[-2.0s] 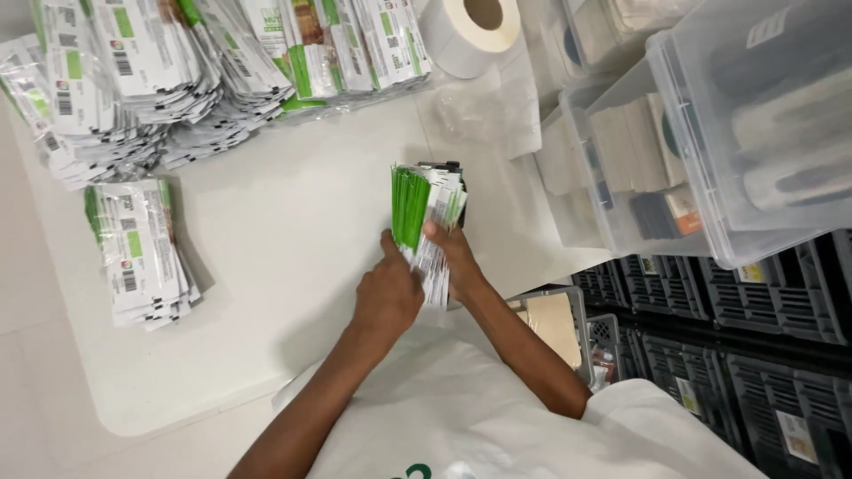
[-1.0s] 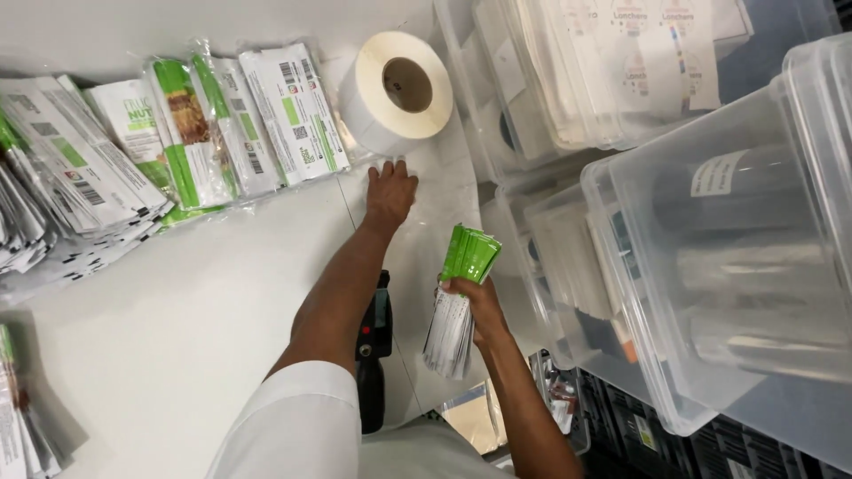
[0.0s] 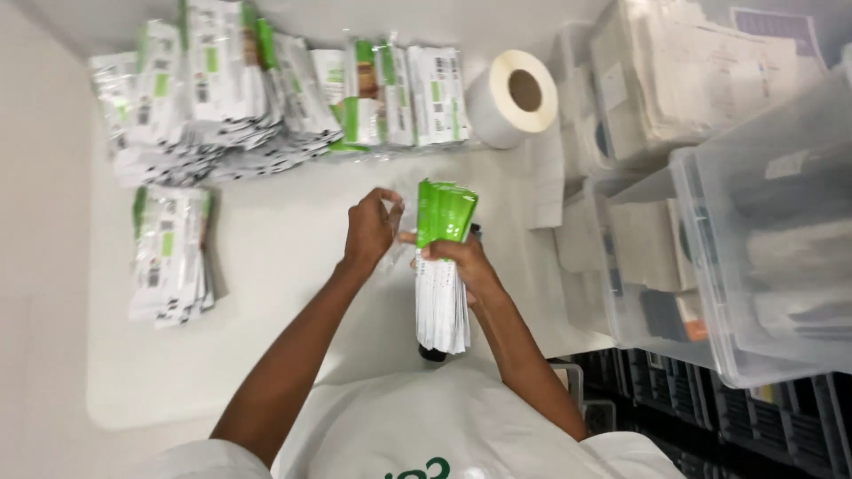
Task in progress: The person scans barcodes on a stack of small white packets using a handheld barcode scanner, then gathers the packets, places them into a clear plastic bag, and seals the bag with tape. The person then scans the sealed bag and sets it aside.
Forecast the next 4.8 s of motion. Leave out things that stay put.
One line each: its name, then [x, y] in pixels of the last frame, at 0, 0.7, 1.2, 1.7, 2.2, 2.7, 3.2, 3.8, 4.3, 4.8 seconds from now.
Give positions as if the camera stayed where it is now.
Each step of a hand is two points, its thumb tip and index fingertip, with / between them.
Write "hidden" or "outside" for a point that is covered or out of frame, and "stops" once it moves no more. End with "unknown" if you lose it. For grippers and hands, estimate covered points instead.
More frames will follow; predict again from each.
stack of green and white packets: [443, 266] [356, 315] [335, 323] [332, 328] [318, 321] [335, 340] [228, 247] [198, 221] [223, 227] [223, 227]
clear plastic bag: [399, 239] [301, 301] [290, 303] [293, 297] [267, 266] [329, 324] [229, 237] [198, 215] [224, 220] [224, 220]
left hand: [397, 206]/[396, 204] [273, 269]/[281, 258] [254, 267]/[258, 250] [277, 296]/[275, 265] [287, 314]/[291, 295] [297, 355]/[297, 331] [230, 265]/[193, 237] [200, 239]/[136, 218] [194, 243]/[156, 236] [321, 244]/[311, 234]
right hand: [421, 255]/[419, 225] [331, 316]/[330, 282] [311, 329]/[308, 296] [310, 339]/[304, 302] [281, 333]/[310, 255] [349, 323]/[353, 313] [220, 277]/[261, 242] [225, 275]/[242, 240] [405, 127]/[412, 141] [396, 129]/[402, 136]

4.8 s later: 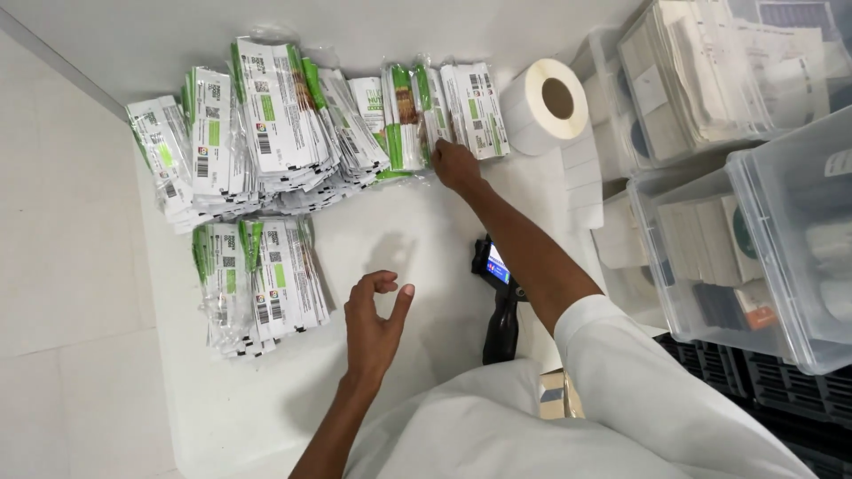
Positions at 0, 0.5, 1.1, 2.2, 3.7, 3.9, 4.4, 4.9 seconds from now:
stack of white barcode packets: [434, 109] [401, 291] [454, 452] [442, 459] [426, 372] [426, 373] [437, 376] [435, 393]
clear plastic bag: [434, 112] [398, 285] [446, 444] [430, 441] [586, 263] [584, 273] stops
stack of white barcode packets: [475, 110] [475, 110] [475, 110] [475, 110] [475, 110] [475, 110] [474, 114] [437, 277]
clear plastic bag: [475, 114] [475, 114] [475, 114] [475, 114] [475, 114] [475, 114] [475, 118] [434, 273]
left hand: [409, 289]/[395, 280] [407, 287]/[389, 280] [433, 445]/[431, 413] [397, 389]/[390, 429] [396, 383]/[383, 374] [401, 389]/[369, 387] [393, 391]/[392, 392] [459, 296]/[432, 285]
right hand: [433, 153]/[438, 159] [413, 339]/[422, 340] [454, 438]/[443, 428] outside/[459, 416] [592, 286]/[631, 255] [552, 205]/[568, 189] [499, 140]/[508, 154] [491, 298]/[496, 315]

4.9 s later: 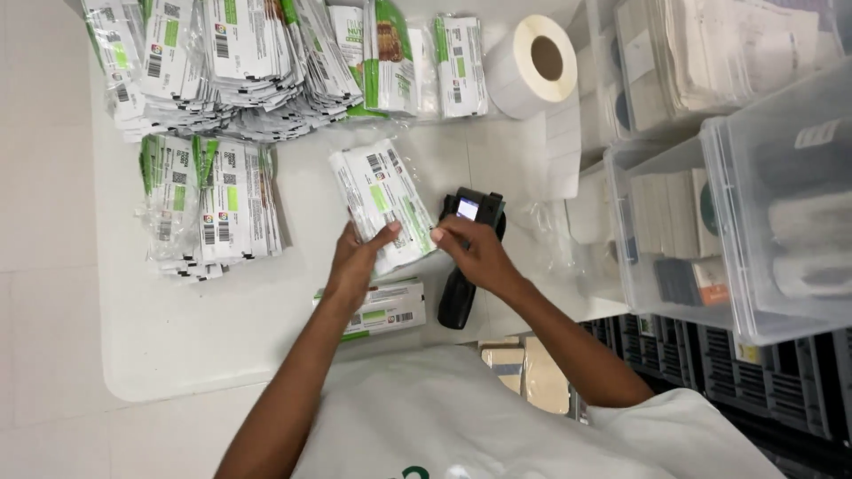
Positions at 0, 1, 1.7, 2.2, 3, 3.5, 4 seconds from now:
black handheld scanner: [469, 237] [469, 237] [469, 237] [469, 237] [470, 243] [589, 248] [569, 273]
stack of white barcode packets: [383, 204] [393, 383] [413, 294] [413, 303] [368, 288] [485, 289] [504, 278]
clear plastic bag: [381, 200] [393, 379] [396, 340] [417, 343] [555, 281] hidden hidden
left hand: [401, 221]/[380, 216] [395, 352]/[393, 364] [363, 322]/[365, 352] [398, 288]/[389, 266] [335, 279]/[322, 278] [473, 278]/[436, 274] [383, 321]/[379, 274]
right hand: [434, 227]/[437, 248] [424, 394]/[398, 351] [432, 329]/[440, 268] [454, 330]/[459, 264] [444, 267]/[464, 253] [559, 276]/[556, 264] [545, 301]/[541, 290]

